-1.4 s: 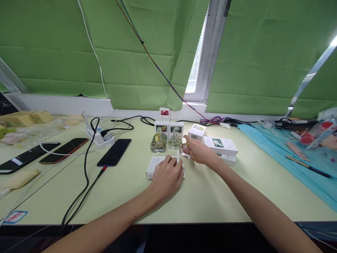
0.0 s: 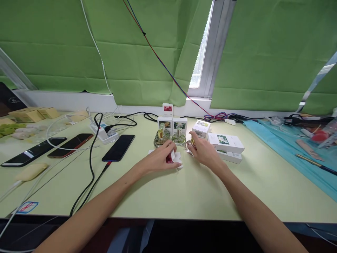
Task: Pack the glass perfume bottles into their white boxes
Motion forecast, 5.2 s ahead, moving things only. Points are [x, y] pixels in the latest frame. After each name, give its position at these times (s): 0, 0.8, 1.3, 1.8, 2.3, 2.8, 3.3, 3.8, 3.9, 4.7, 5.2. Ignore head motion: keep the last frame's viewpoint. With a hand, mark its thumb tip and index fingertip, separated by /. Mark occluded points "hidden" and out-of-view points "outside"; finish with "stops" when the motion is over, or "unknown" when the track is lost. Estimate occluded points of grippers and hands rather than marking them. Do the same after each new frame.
left hand: [180, 164]/[174, 156] [179, 167]/[173, 156] [179, 168]/[175, 155] [176, 171]/[175, 157] [175, 171]/[178, 159] [176, 172]/[177, 159] [174, 171]/[175, 159] [175, 170]/[175, 160] [175, 170]/[175, 159] [176, 168]/[176, 157] [177, 164]/[176, 152]
right hand: [191, 145]/[189, 135] [190, 146]/[189, 135] [190, 145]/[189, 136] [190, 145]/[189, 136] [190, 145]/[190, 136] [189, 145]/[189, 136] [189, 146]/[189, 135] [189, 145]/[189, 135] [190, 145]/[190, 135] [191, 145]/[190, 135] [193, 140]/[195, 131]

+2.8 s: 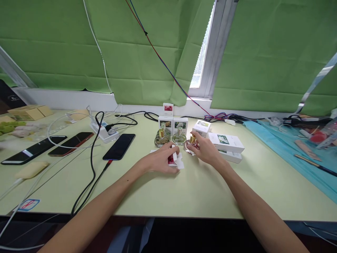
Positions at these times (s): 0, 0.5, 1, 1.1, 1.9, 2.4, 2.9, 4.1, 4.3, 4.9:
pink glass perfume bottle with gold cap: [191, 145] [191, 145] [191, 145] [191, 145] [191, 145] [192, 142] [187, 145] [184, 150] stops
left hand: [177, 171]/[177, 158] [174, 170]/[176, 158] [175, 169]/[175, 159] [175, 169]/[175, 158] [177, 167]/[177, 157] [178, 163]/[177, 151] [178, 160]/[177, 149] [180, 161]/[178, 149] [180, 160]/[178, 148] [183, 165]/[180, 146]
right hand: [190, 145]/[190, 136] [190, 145]/[190, 135] [190, 145]/[190, 135] [190, 145]/[190, 135] [191, 145]/[190, 134] [194, 139]/[196, 131] [190, 139]/[194, 136] [184, 143]/[192, 140] [184, 144]/[192, 141] [182, 145]/[192, 142]

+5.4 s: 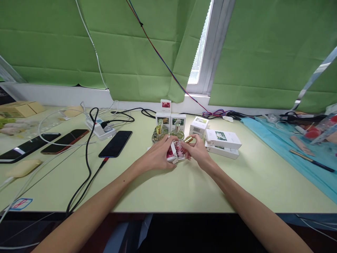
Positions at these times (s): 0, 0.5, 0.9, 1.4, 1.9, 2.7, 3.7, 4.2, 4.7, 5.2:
right hand: [179, 142]/[189, 139] [180, 141]/[189, 139] [180, 141]/[189, 139] [179, 141]/[189, 139] [179, 142]/[188, 139] [176, 143]/[188, 141] [182, 138]/[187, 141] stops

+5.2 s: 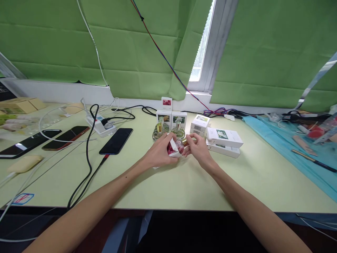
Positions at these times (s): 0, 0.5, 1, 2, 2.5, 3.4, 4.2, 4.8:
right hand: [185, 135]/[187, 140] [183, 135]/[185, 141] [182, 136]/[184, 142] [180, 137]/[182, 143] [181, 139]/[181, 144] [178, 140]/[180, 146] stops

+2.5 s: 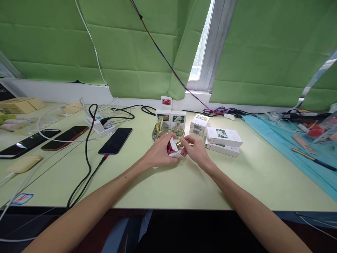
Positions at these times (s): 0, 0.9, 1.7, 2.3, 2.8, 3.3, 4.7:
right hand: [180, 138]/[180, 144] [177, 140]/[179, 146] [178, 142]/[179, 147] [177, 142]/[178, 148] [175, 142]/[177, 148] [175, 142]/[179, 148] [175, 144]/[175, 152]

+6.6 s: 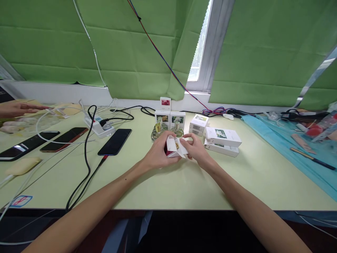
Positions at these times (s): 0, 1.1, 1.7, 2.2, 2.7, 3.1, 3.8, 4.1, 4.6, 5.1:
left hand: [180, 157]/[176, 139] [183, 155]/[175, 134] [183, 155]/[175, 134] [183, 153]/[174, 134] [182, 153]/[174, 134] [182, 152]/[174, 133] [181, 150]/[174, 132] [180, 149]/[174, 132] stops
right hand: [179, 138]/[183, 139] [185, 133]/[186, 129] [188, 129]/[187, 130] [183, 133]/[185, 131] [182, 134]/[184, 133] [180, 136]/[183, 133] [179, 138]/[184, 134] stops

